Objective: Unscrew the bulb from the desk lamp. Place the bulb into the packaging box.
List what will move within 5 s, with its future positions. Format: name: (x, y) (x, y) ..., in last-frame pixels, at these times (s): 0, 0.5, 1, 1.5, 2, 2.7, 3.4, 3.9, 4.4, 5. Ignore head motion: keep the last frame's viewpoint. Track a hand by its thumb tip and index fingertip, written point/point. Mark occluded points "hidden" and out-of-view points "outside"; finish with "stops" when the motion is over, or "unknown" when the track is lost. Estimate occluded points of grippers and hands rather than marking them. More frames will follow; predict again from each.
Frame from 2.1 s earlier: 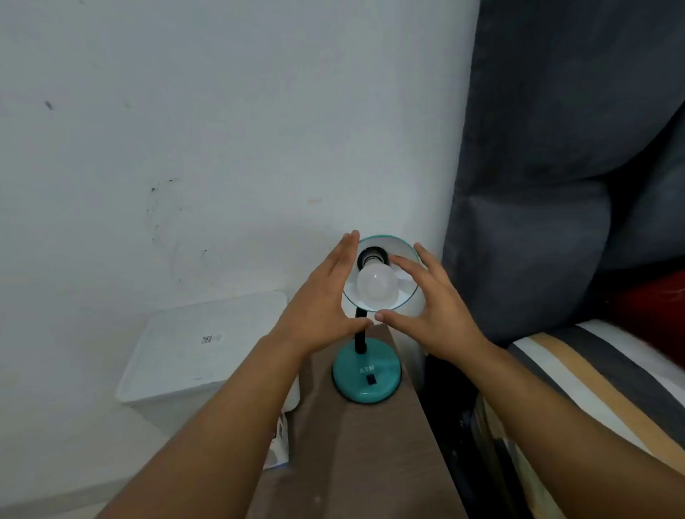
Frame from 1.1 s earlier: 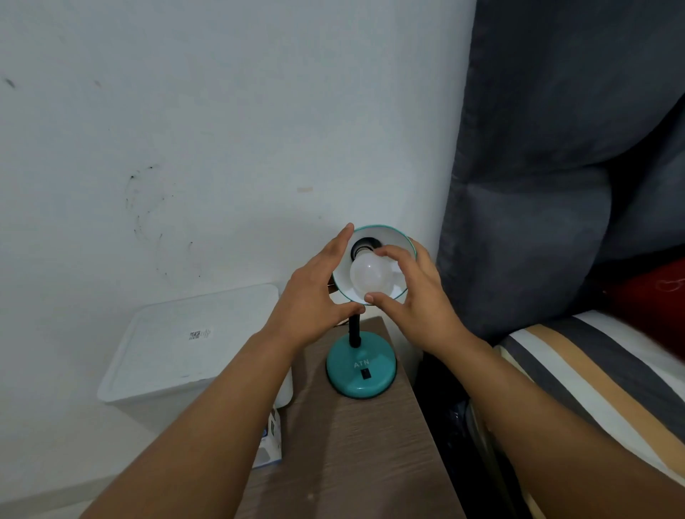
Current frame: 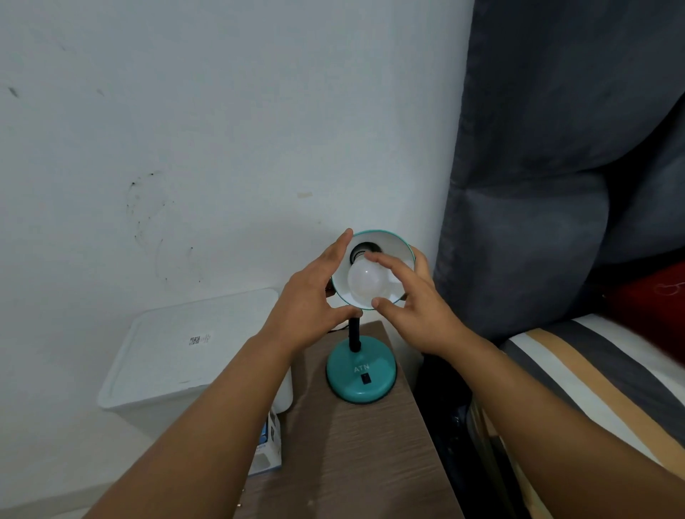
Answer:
white light bulb: (368, 279) (370, 280) (371, 278) (375, 282) (386, 292) (359, 446) (331, 469) (328, 443) (309, 456) (309, 456)
left hand: (367, 307)/(350, 228) (366, 306)/(349, 229) (368, 304)/(348, 228) (366, 306)/(350, 229) (366, 312)/(346, 226) (336, 455)/(291, 373) (341, 511)/(311, 450) (341, 505)/(312, 449) (339, 506)/(312, 451) (277, 506)/(233, 464)
right hand: (372, 299)/(369, 251) (371, 297)/(371, 248) (367, 295)/(369, 251) (371, 299)/(369, 259) (383, 315)/(381, 268) (362, 446)/(360, 388) (343, 478)/(340, 429) (342, 459)/(344, 413) (339, 465)/(349, 411) (303, 489)/(295, 443)

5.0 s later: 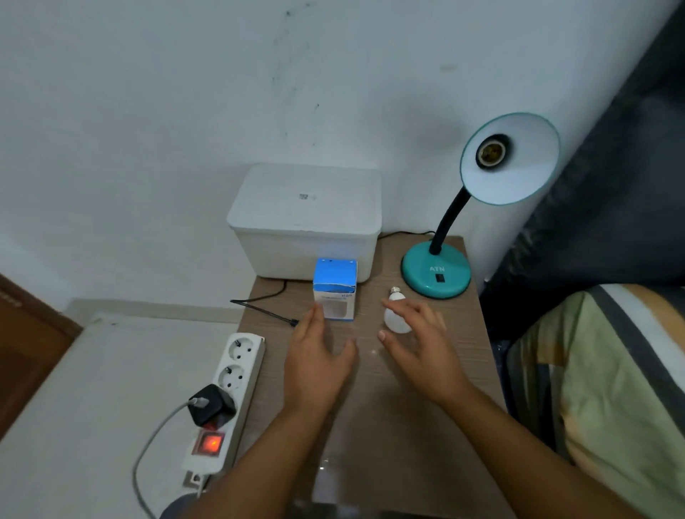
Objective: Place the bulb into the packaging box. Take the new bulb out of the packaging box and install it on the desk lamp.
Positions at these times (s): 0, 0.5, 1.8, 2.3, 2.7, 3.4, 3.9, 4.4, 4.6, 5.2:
white light bulb: hidden hidden (336, 277) (335, 279) (338, 272) (385, 275) (405, 287) (414, 293) (420, 293) (459, 302)
blue and white bulb packaging box: (335, 288) (333, 280) (338, 266) (337, 266) (339, 264) (339, 270) (339, 280) (340, 283) stops
left hand: (355, 338)/(322, 301) (356, 294)/(305, 266) (356, 301)/(319, 234) (357, 299)/(318, 234) (356, 301)/(319, 234) (356, 298)/(315, 231) (356, 300)/(323, 256) (356, 303)/(328, 276) (355, 303)/(327, 277) (356, 298)/(322, 258)
right hand: (382, 331)/(383, 297) (354, 308)/(348, 277) (345, 286)/(350, 260) (325, 282)/(343, 267) (328, 280)/(341, 259) (389, 284)/(402, 254) (392, 311)/(411, 271) (402, 312)/(424, 274) (406, 310)/(432, 273) (446, 320)/(476, 285)

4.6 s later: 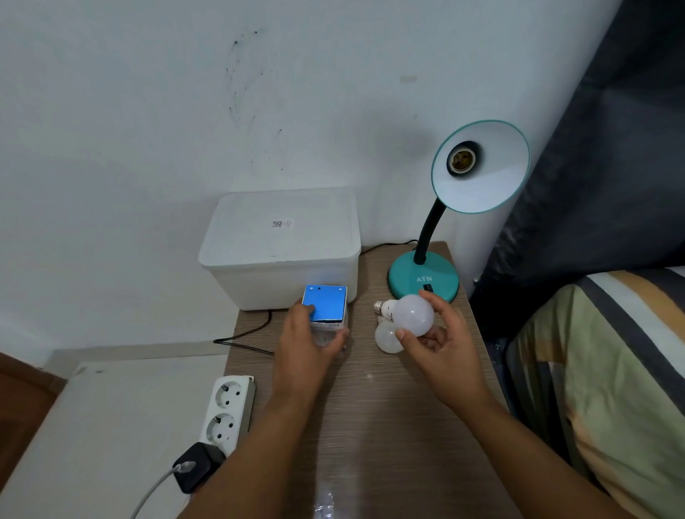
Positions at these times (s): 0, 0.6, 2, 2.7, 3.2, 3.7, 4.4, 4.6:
white light bulb: (409, 315) (449, 323) (508, 171) (494, 174) (493, 170) (490, 167) (488, 165) (483, 167)
blue and white bulb packaging box: (325, 310) (329, 319) (377, 320) stops
left hand: (344, 329)/(312, 305) (344, 325)/(304, 288) (470, 209)/(472, 107) (478, 213)/(469, 119) stops
right hand: (397, 333)/(419, 292) (439, 342)/(465, 301) (487, 199)/(520, 149) (476, 201)/(505, 153) (475, 192)/(509, 149) (477, 190)/(494, 145) (481, 194)/(490, 141) (472, 193)/(486, 143)

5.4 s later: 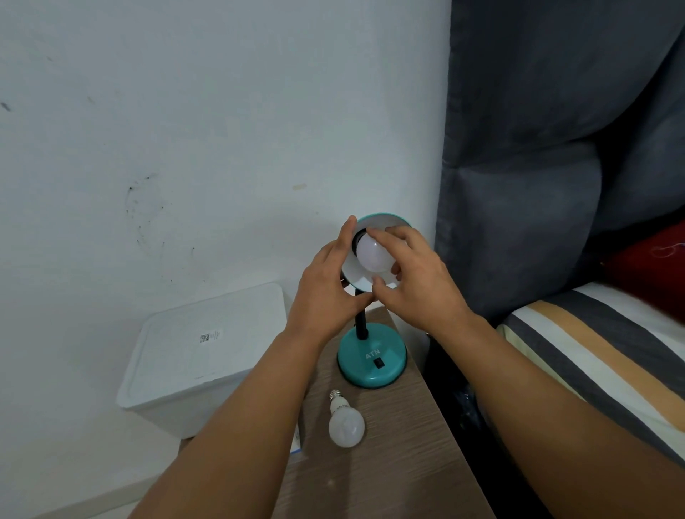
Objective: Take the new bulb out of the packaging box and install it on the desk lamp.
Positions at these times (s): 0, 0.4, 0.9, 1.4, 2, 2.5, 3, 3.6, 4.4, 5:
right hand: (372, 276)/(372, 228) (366, 268)/(376, 226) (368, 272)/(388, 232) (373, 272)/(381, 228) (373, 273)/(378, 229) (373, 276)/(373, 230) (365, 278)/(374, 233) (362, 276)/(382, 227) stops

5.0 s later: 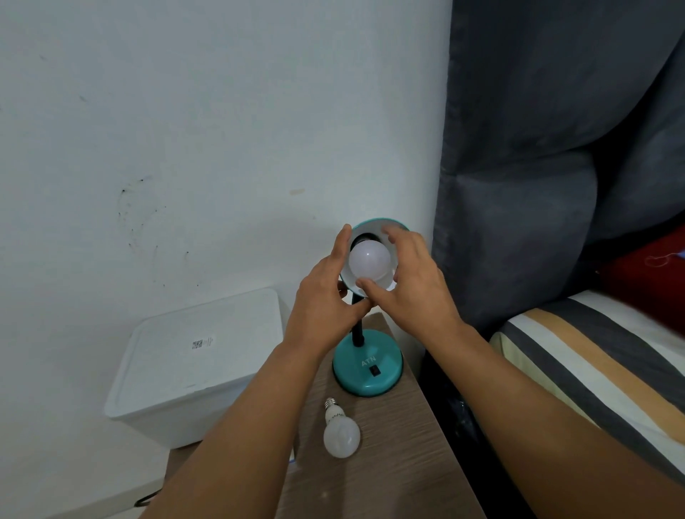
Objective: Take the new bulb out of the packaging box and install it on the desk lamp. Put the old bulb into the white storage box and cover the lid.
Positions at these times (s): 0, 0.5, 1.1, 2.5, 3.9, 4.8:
left hand: (377, 295)/(345, 225) (380, 295)/(343, 226) (379, 293)/(342, 225) (377, 293)/(340, 225) (365, 308)/(332, 232) (161, 413)/(121, 374)
right hand: (359, 281)/(380, 230) (360, 274)/(388, 243) (360, 264)/(372, 223) (360, 286)/(375, 235) (376, 290)/(385, 231) (256, 398)/(284, 320)

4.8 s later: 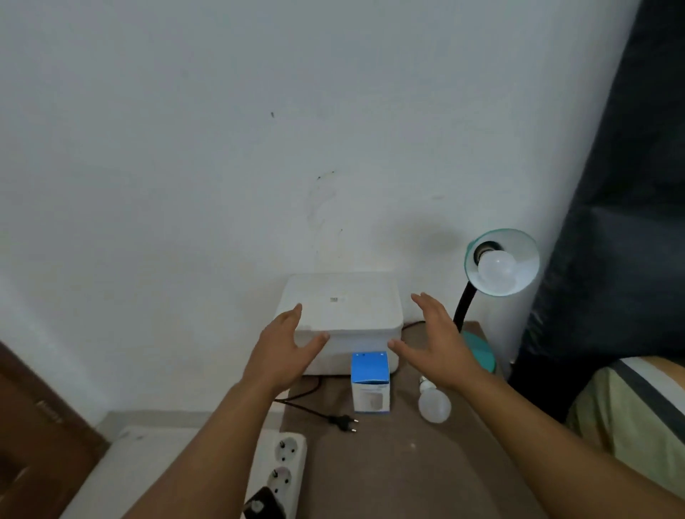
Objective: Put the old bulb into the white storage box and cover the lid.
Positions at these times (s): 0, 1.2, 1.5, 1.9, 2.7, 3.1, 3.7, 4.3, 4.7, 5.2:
white light bulb: (433, 402) (433, 402) (433, 402) (433, 402) (433, 402) (433, 402) (433, 402) (433, 402) (431, 401) (435, 359)
white storage box lid: (338, 301) (336, 301) (338, 288) (355, 314) outside outside outside outside stops
left hand: (325, 330)/(297, 300) (311, 332)/(291, 302) (311, 321)/(289, 286) (324, 362)/(294, 306) outside outside/(332, 516) outside (341, 383)/(313, 354) (319, 328)/(275, 311) (317, 329)/(287, 308)
right hand: (389, 340)/(414, 293) (361, 330)/(383, 294) (364, 321)/(391, 282) (392, 366)/(408, 304) outside/(499, 509) outside/(499, 517) outside (439, 441)/(449, 402) (417, 416)/(435, 376) (420, 375)/(433, 341)

